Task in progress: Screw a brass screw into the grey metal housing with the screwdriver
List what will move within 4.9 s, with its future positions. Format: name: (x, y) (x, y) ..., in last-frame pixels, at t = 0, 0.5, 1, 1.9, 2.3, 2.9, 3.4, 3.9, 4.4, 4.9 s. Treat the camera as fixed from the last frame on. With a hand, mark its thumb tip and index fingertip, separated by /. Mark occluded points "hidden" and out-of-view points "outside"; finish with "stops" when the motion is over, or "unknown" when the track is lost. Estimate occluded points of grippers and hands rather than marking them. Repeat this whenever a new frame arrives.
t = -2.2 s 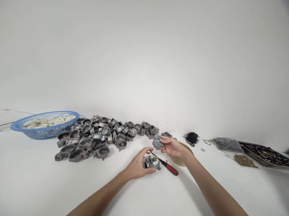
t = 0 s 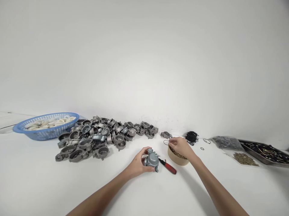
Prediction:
brass screw: hidden hidden hidden hidden (169, 144) (171, 147) (155, 161) (161, 154) (163, 153) (160, 158)
brass screw: hidden hidden hidden hidden hidden hidden (154, 163) (150, 154) (147, 155) (148, 156)
left hand: (155, 171)/(151, 149) (154, 171)/(151, 148) (150, 161)/(153, 149) (145, 151)/(149, 146) (151, 159)/(156, 151) (152, 160)/(156, 153) (155, 166)/(155, 161) (149, 156)/(149, 154) (148, 156)/(148, 155) (148, 156)/(148, 156)
right hand: (170, 144)/(167, 143) (176, 152)/(175, 152) (178, 152)/(178, 153) (167, 146)/(166, 147) (171, 145)/(169, 145) (173, 146)/(173, 146) (155, 162)/(154, 162) (161, 154)/(161, 153) (164, 151)/(163, 150) (160, 159)/(159, 160)

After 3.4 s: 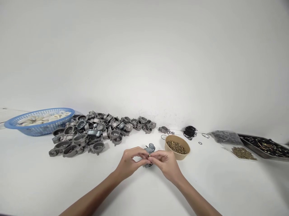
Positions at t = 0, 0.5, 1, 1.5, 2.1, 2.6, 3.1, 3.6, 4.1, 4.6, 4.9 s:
grey metal housing: (148, 164) (148, 164) (148, 164) (148, 164) (148, 164) (149, 163) (148, 162) (148, 160) (147, 161) (147, 159) (149, 158)
red-handled screwdriver: (164, 162) (164, 162) (164, 162) (164, 162) (164, 162) (164, 162) (164, 162) (164, 162) (162, 159) (166, 134) (167, 134)
brass screw: (149, 156) (156, 149) (159, 149) (155, 153) (155, 154) (155, 154) (155, 154) (155, 153) (154, 154) stops
brass screw: (148, 158) (145, 149) (143, 150) (143, 151) (143, 151) (143, 152) hidden hidden hidden hidden hidden
left hand: (149, 161)/(149, 156) (144, 151)/(144, 149) (143, 151)/(143, 150) (143, 152)/(143, 151) (143, 152)/(144, 152) (144, 157)/(146, 148) (148, 163)/(150, 151) (150, 162)/(149, 151) (148, 163)/(149, 151) (151, 161)/(148, 151) (150, 162)/(148, 144)
right hand: (149, 157)/(148, 157) (156, 149)/(156, 148) (160, 146)/(159, 145) (155, 154)/(154, 155) (154, 156)/(153, 155) (155, 154)/(153, 156) (155, 156)/(154, 156) (157, 149)/(156, 157) (167, 161)/(162, 154) (172, 129)/(167, 131) (171, 130)/(166, 133)

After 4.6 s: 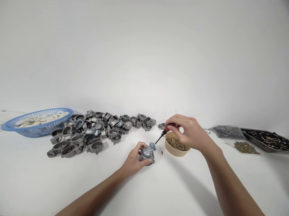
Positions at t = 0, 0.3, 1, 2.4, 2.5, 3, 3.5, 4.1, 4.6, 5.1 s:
left hand: (150, 159)/(147, 149) (150, 161)/(148, 142) (151, 160)/(152, 144) (152, 161)/(154, 146) stops
right hand: (171, 126)/(166, 129) (170, 128)/(165, 131) (167, 129)/(163, 133) (158, 134)/(152, 124) (158, 134)/(153, 123) (159, 134)/(152, 123) (159, 134)/(153, 124) stops

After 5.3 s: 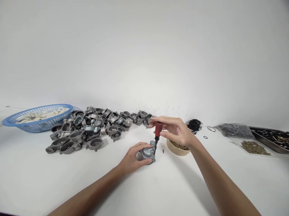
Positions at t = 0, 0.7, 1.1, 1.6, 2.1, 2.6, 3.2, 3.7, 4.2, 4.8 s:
red-handled screwdriver: (157, 136) (157, 136) (163, 131) (156, 135) stops
left hand: (151, 161)/(153, 146) (151, 161)/(152, 148) (149, 163)/(149, 143) (150, 164)/(150, 146) (150, 167)/(150, 146) (150, 165)/(149, 147) stops
right hand: (159, 134)/(152, 121) (158, 134)/(151, 122) (164, 127)/(161, 113) (156, 132)/(152, 118) (156, 131)/(151, 119) (157, 131)/(151, 119) (158, 129)/(152, 117) (158, 131)/(151, 118) (156, 136)/(150, 122) (157, 133)/(151, 122)

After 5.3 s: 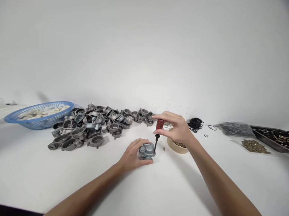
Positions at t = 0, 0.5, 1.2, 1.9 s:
brass screw: (154, 154) (154, 154) (152, 155) (149, 161)

